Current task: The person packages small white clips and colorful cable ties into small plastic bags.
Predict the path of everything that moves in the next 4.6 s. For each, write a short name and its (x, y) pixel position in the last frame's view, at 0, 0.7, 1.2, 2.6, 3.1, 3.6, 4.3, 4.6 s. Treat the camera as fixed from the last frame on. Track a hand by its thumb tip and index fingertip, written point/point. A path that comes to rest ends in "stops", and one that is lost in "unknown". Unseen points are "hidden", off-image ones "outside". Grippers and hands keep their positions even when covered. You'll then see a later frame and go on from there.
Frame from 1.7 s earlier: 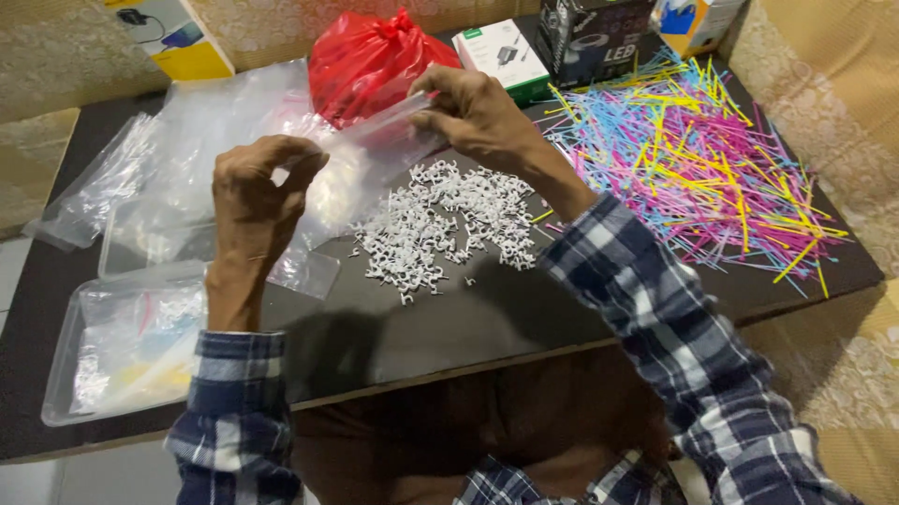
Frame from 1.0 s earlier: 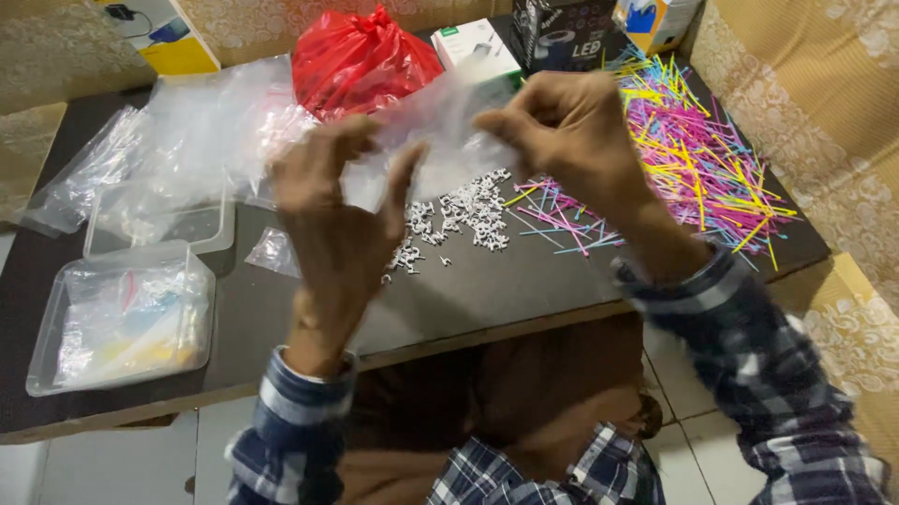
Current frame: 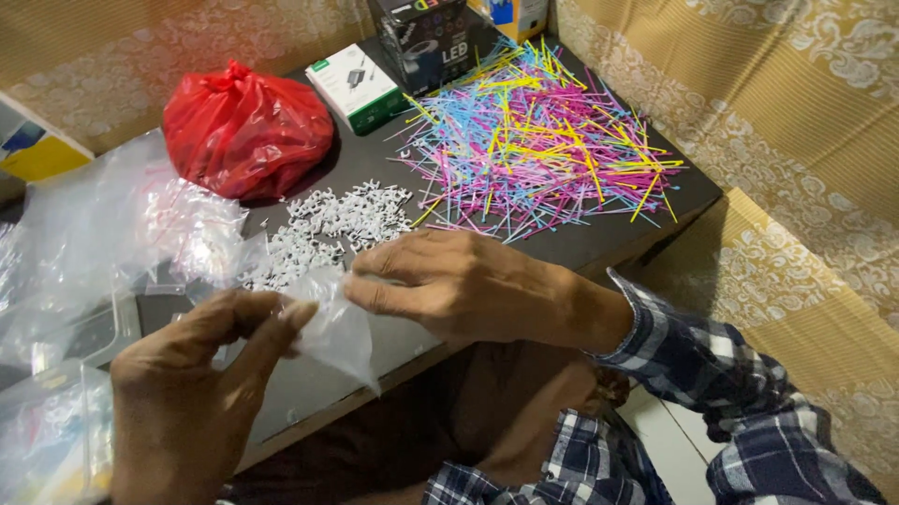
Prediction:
small clear plastic bag: (332, 323) (374, 289) (368, 239) (355, 215) (346, 196) (327, 189) (309, 181) (299, 177)
bunch of pink cable ties: hidden hidden hidden hidden hidden (541, 109) (545, 95) (527, 83)
left hand: (298, 318)/(288, 306) (337, 325)/(343, 293) (335, 285)/(326, 270) (319, 227)/(306, 220) (315, 214)/(291, 200) (274, 222)/(270, 212) (272, 209)/(259, 194) (248, 202)/(236, 194)
right hand: (391, 305)/(350, 288) (427, 284)/(379, 265) (448, 246)/(423, 224) (564, 125)/(573, 97) (560, 107)/(567, 103) (542, 106)/(540, 97) (546, 94)/(547, 89) (531, 101)/(527, 92)

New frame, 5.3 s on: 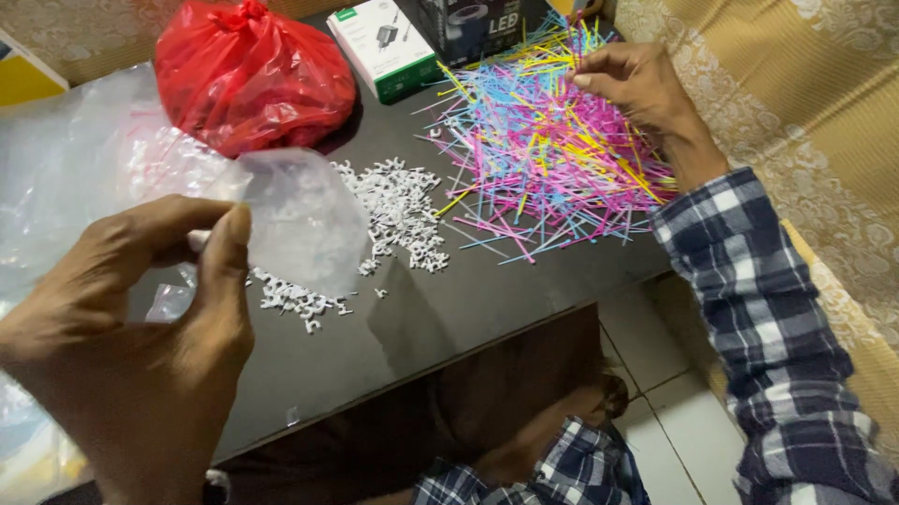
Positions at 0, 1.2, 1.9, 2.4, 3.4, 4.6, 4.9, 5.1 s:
small clear plastic bag: (299, 220) (314, 272) (328, 291) (287, 293) (294, 289) (256, 295) (268, 298) (263, 294)
bunch of pink cable ties: (579, 59) hidden (342, 360) (291, 358) (298, 333) (262, 333) (274, 335) (269, 329)
bunch of pink cable ties: hidden hidden hidden hidden (492, 119) (441, 86) hidden hidden
left hand: (236, 222)/(223, 211) (266, 225)/(232, 210) (274, 295)/(266, 261) (222, 295)/(219, 273) (237, 306)/(231, 277) (193, 314)/(194, 292) (197, 321)/(198, 294) (200, 317)/(200, 289)
right hand: (580, 80)/(577, 74) (394, 214)/(375, 196) (359, 252)/(350, 236) (462, 180)/(451, 168) (484, 103)/(477, 92) (444, 88)/(453, 94) (448, 106)/(456, 96) (442, 118)/(451, 101)

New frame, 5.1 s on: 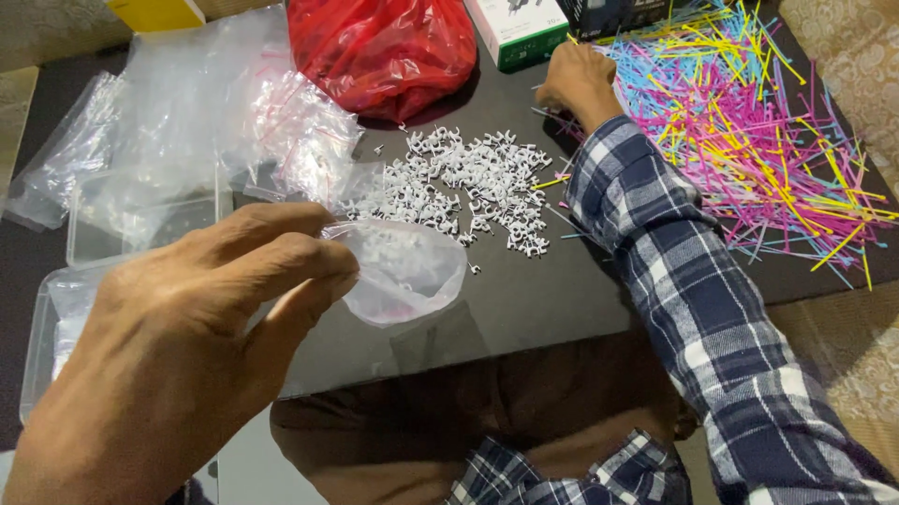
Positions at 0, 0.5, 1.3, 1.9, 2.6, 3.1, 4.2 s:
small clear plastic bag: (399, 271) (387, 280) (395, 288) (447, 306) (454, 330) (447, 331) (399, 269)
bunch of pink cable ties: (400, 309) (378, 331) (383, 347) (402, 362) (402, 404) (396, 393) hidden
bunch of pink cable ties: hidden hidden (588, 39) (542, 205) (488, 274) (439, 334) hidden
left hand: (340, 284)/(340, 255) (333, 284)/(329, 260) (337, 287)/(333, 263) (406, 300)/(391, 291) (431, 295)/(433, 279) (425, 300)/(429, 276) (347, 260)/(320, 244)
right hand: (550, 99)/(564, 82) (563, 96)/(569, 98) (580, 52)/(583, 51) (615, 177)/(589, 148) (558, 260)/(480, 247) (540, 279)/(489, 263) (605, 231)/(609, 215)

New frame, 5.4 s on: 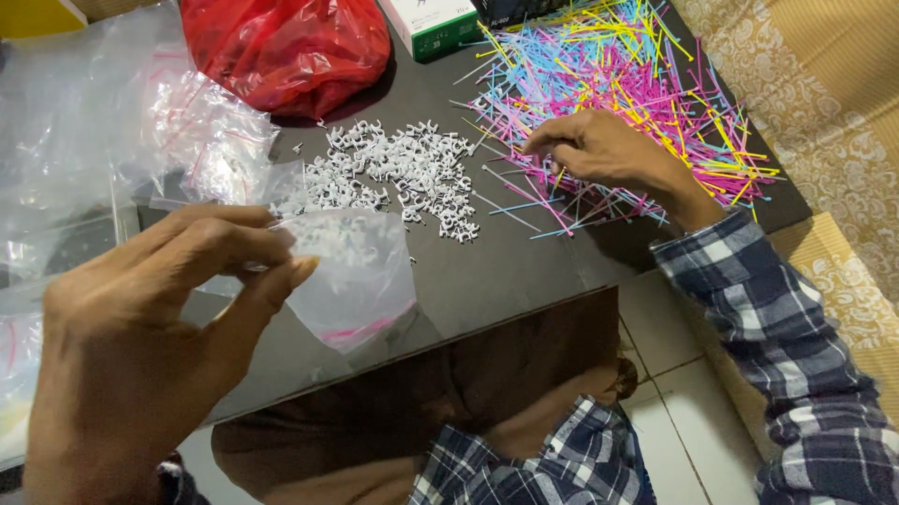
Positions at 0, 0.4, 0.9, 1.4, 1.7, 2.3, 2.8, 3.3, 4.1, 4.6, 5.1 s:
small clear plastic bag: (348, 278) (345, 272) (333, 263) (319, 269) (314, 271) (289, 279) (293, 284) (277, 287) (293, 282) (322, 286) (339, 317)
bunch of pink cable ties: hidden hidden hidden hidden hidden (522, 148) (525, 192) (502, 204) (471, 135) (358, 214) (347, 292)
left hand: (299, 265)/(274, 249) (287, 263)/(263, 250) (270, 257)/(244, 245) (244, 259)/(216, 250) (253, 258)/(228, 250) (235, 268)/(201, 255) (249, 261)/(222, 256) (245, 264)/(217, 266) (270, 254)/(243, 256) (305, 258)/(279, 259) (331, 260)/(306, 252)
right hand: (556, 153)/(528, 151) (526, 191)/(521, 183) (529, 191)/(529, 185) (517, 192)/(517, 189) (519, 193)/(526, 181) (533, 157)/(534, 152) (521, 181)/(515, 171) (507, 197)/(504, 191) (510, 139)/(501, 137) (459, 218)/(381, 185) (396, 233)/(328, 229)

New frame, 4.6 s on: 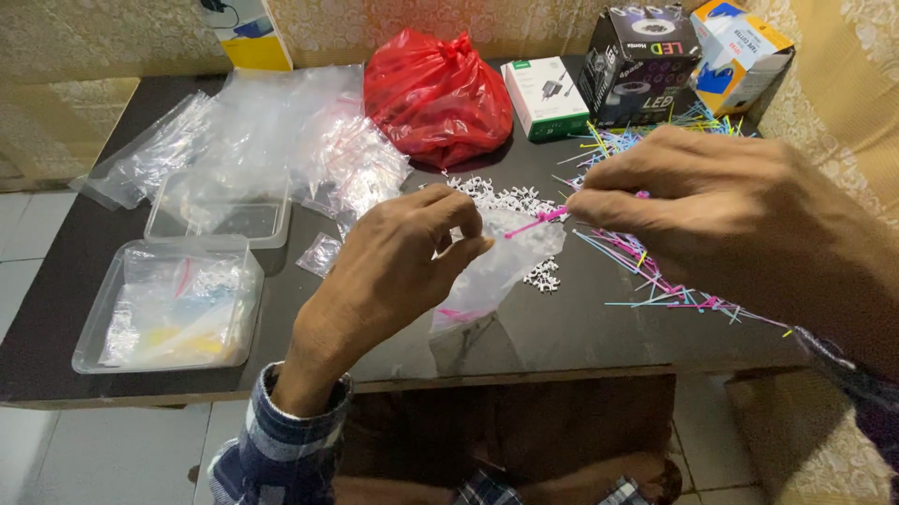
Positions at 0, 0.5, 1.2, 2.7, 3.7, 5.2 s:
small clear plastic bag: (492, 267) (504, 289) (527, 274) (551, 249) (508, 251) (501, 254)
bunch of pink cable ties: (551, 216) (509, 275) hidden hidden hidden hidden
bunch of pink cable ties: hidden hidden hidden hidden (724, 188) (694, 205)
left hand: (488, 243)/(466, 241) (512, 247)/(493, 238) (512, 242)/(508, 218) (514, 234)/(506, 215) (468, 239)/(461, 225) (469, 242)/(462, 230)
right hand: (619, 235)/(580, 198) (558, 240)/(510, 228) (537, 245)/(522, 202) (676, 210)/(699, 213) (729, 179)/(728, 172) (691, 206)/(691, 211)

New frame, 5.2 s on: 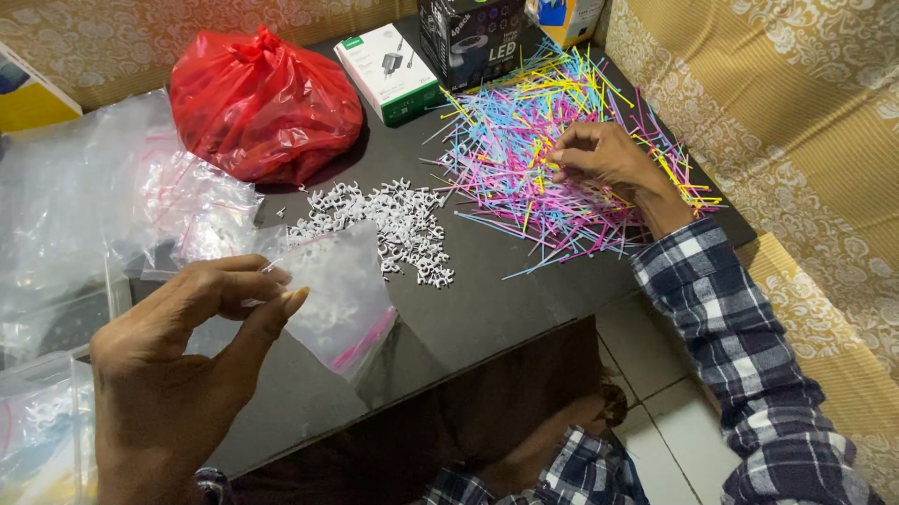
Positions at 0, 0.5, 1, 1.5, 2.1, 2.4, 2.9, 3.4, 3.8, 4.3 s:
small clear plastic bag: (334, 297) (332, 301) (332, 311) (345, 303) (362, 305) (354, 325) (373, 298) (375, 284) (381, 291) (374, 297)
bunch of pink cable ties: (558, 151) (524, 124) (370, 247) (378, 246) (364, 286) hidden hidden hidden hidden hidden
left hand: (289, 298)/(274, 289) (307, 283)/(288, 271) (320, 299)/(298, 297) (329, 311)/(308, 302) (346, 317)/(330, 304) (347, 305)/(340, 288) (331, 288)/(314, 276) stops
right hand: (555, 154)/(558, 158) (548, 128)/(538, 124) (417, 219)/(393, 211) (449, 214)/(413, 206) (416, 261)/(346, 245) (390, 269)/(367, 271) (553, 122)/(545, 115) (567, 125)/(554, 124) (537, 164)/(540, 156) (552, 150)/(553, 142)

